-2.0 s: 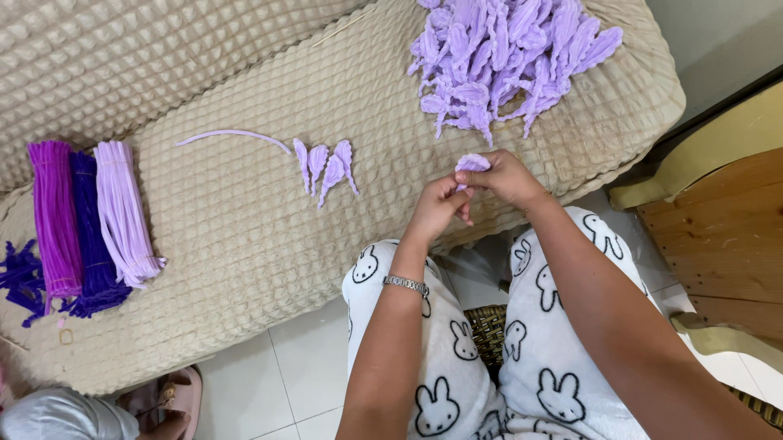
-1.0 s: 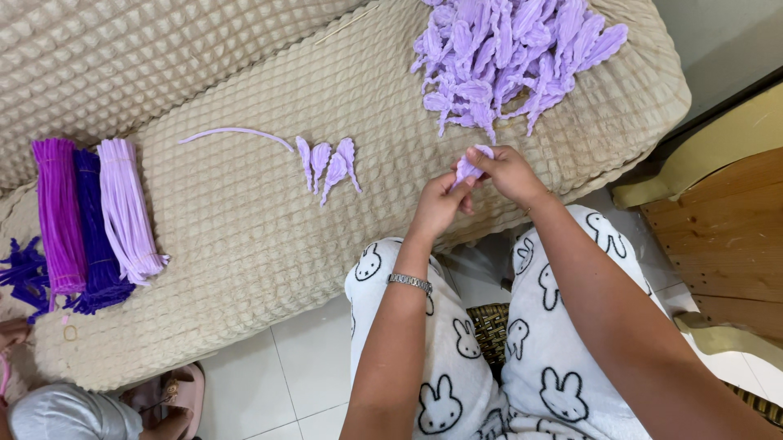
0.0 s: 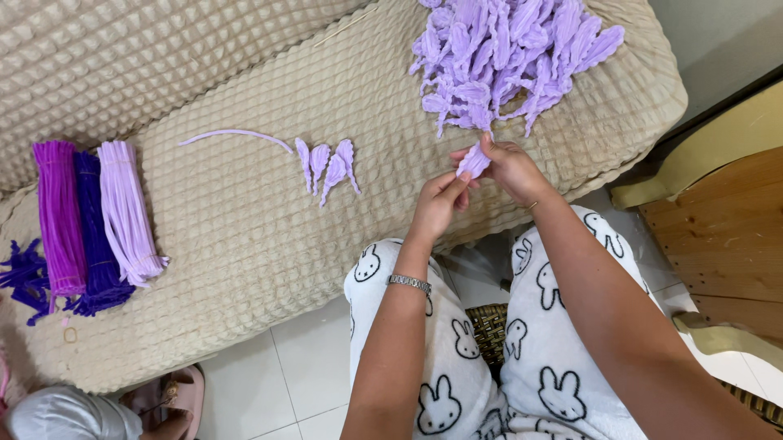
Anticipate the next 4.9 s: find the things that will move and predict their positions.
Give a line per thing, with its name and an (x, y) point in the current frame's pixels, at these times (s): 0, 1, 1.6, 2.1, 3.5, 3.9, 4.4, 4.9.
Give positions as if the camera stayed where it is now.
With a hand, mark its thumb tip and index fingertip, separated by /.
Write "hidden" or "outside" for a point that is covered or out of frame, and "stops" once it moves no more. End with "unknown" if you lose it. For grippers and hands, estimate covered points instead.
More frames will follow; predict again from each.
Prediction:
lavender pipe-cleaner petal: (473, 163) (465, 162) (470, 167) (475, 173) (342, 154) (328, 147) stops
lavender pipe-cleaner petal: (472, 92) (472, 92) (472, 92) (472, 92) (471, 94) (475, 116) (460, 171) (453, 171)
left hand: (468, 172)/(474, 191) (471, 185)/(474, 203) (473, 186)/(476, 208) (479, 190)/(483, 209) (374, 167)/(349, 165) (412, 156)/(401, 146) (466, 190)/(472, 199) (447, 183)/(460, 192)
right hand: (480, 133)/(455, 156) (446, 170)/(457, 186) (445, 169)/(458, 181) (468, 139)/(449, 169) (479, 120)/(477, 99) (483, 109)/(483, 99) (453, 170)/(458, 163) (451, 170)/(452, 175)

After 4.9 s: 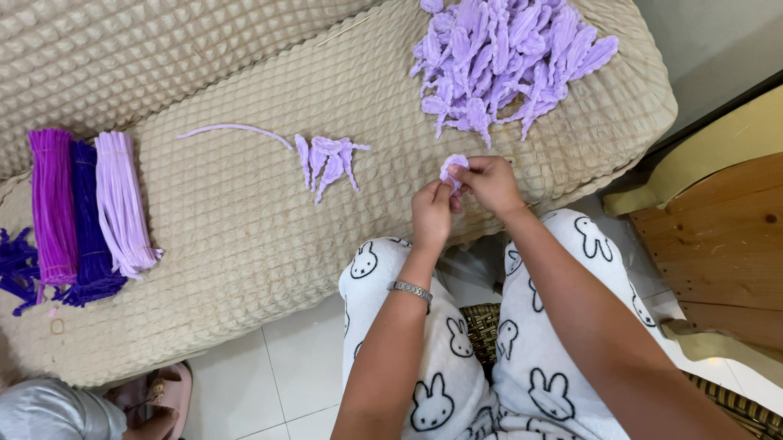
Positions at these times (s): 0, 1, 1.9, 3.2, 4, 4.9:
left hand: (447, 182)/(459, 192) (449, 183)/(452, 198) (447, 183)/(451, 197) (474, 192)/(476, 220) (443, 185)/(456, 202) (454, 182)/(451, 193)
right hand: (451, 170)/(452, 175) (451, 170)/(454, 179) (462, 166)/(466, 163) (467, 156)/(469, 173) (441, 167)/(445, 184) (454, 160)/(456, 182)

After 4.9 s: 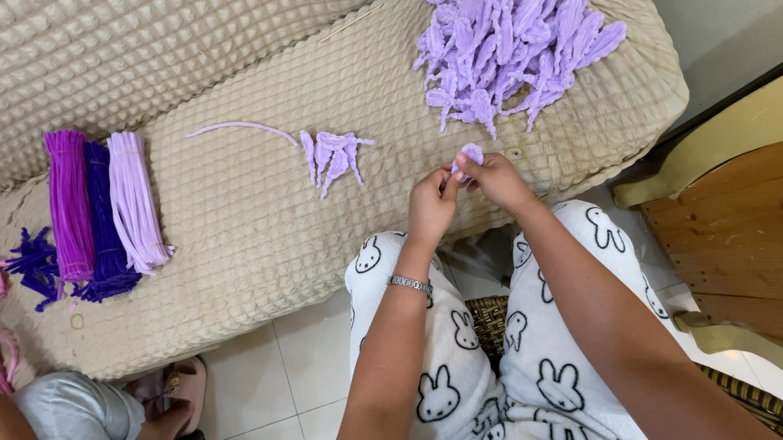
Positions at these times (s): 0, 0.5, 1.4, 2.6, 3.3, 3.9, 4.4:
right hand: (458, 154)/(461, 175) (471, 132)/(464, 162) (473, 137)/(467, 163) (447, 161)/(453, 181) (463, 157)/(465, 167) (460, 158)/(460, 171) (452, 168)/(457, 182)

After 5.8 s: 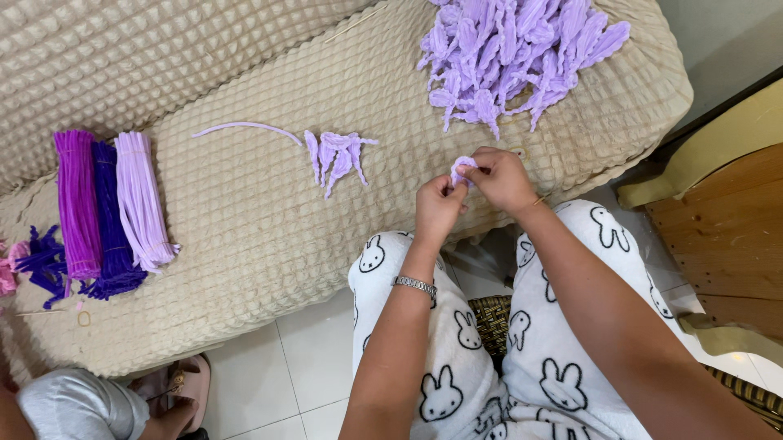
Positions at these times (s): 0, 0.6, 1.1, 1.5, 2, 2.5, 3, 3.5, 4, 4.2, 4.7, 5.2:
lavender pipe-cleaner petal: (462, 170) (463, 169) (472, 165) (481, 176) (483, 169) (467, 155) (454, 159) (457, 159) (474, 162) (478, 161) (479, 163) (479, 167)
left hand: (464, 184)/(463, 193) (466, 184)/(469, 191) (469, 182)/(472, 185) (486, 193)/(488, 207) (481, 185)/(489, 200) (463, 171)/(474, 187) (438, 167)/(450, 181) (444, 169)/(449, 188) (455, 168)/(463, 190) (460, 167)/(467, 184) (466, 175)/(470, 190) (467, 180)/(466, 192)
right hand: (460, 171)/(465, 177) (456, 164)/(459, 171) (454, 163)/(459, 171) (472, 144)/(459, 174) (480, 136)/(453, 163) (454, 158)/(454, 179) (447, 162)/(443, 175) (459, 171)/(457, 184) (456, 155)/(461, 174) (462, 150)/(462, 174) (488, 136)/(473, 152) (489, 136)/(465, 154)

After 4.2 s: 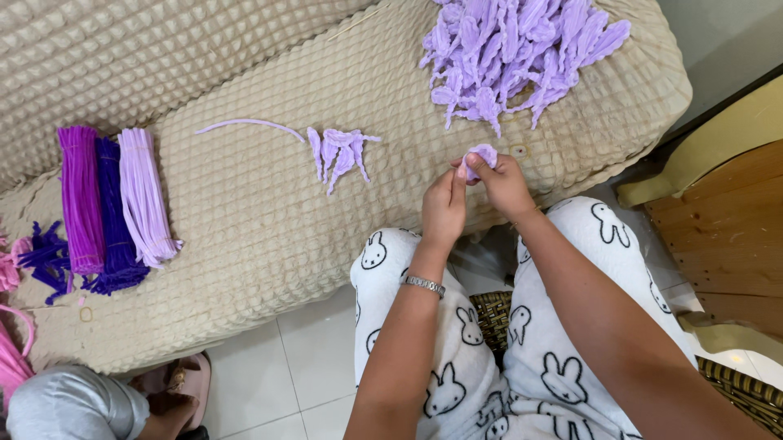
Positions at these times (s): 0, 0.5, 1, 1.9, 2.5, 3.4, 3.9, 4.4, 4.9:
right hand: (464, 151)/(463, 174) (489, 137)/(475, 153) (490, 137)/(466, 154) (474, 142)/(465, 152) (486, 141)/(464, 146) (469, 162)/(469, 164) (461, 165)/(468, 174) (460, 165)/(464, 169) (466, 164)/(471, 166)

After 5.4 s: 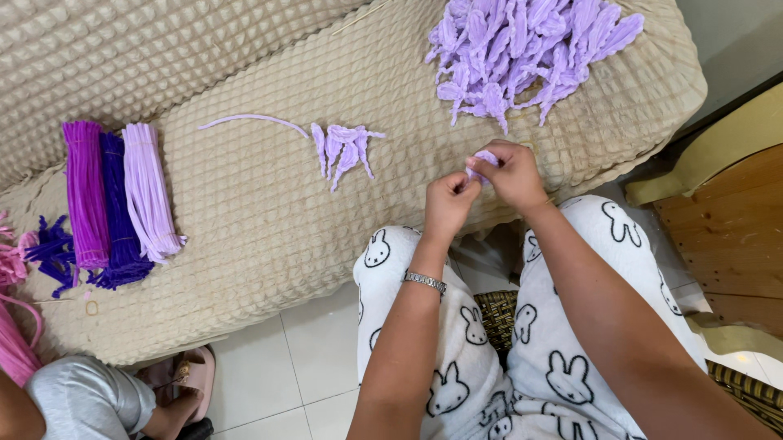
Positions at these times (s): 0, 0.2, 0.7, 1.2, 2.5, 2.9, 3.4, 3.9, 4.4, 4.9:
lavender pipe-cleaner petal: (482, 164) (479, 161) (462, 153) (418, 110) outside stops
pile of lavender pipe-cleaner petals: (521, 48) (521, 48) (521, 48) (521, 48) (521, 48) (521, 48) (518, 52) (479, 107) (489, 116) (491, 97)
left hand: (475, 184)/(469, 198) (471, 178)/(474, 189) (458, 169)/(463, 178) (419, 152)/(425, 146) (433, 110)/(426, 105) (465, 76)/(457, 77) (447, 37)/(420, 42) outside (479, 17)/(463, 22) (465, 26)/(437, 3)
right hand: (469, 163)/(473, 168) (468, 152)/(475, 165) (476, 152)/(468, 154) (514, 117)/(509, 109) (575, 25)/(577, 18) (528, 43)/(524, 39) outside outside (492, 40)/outside (515, 7)/outside

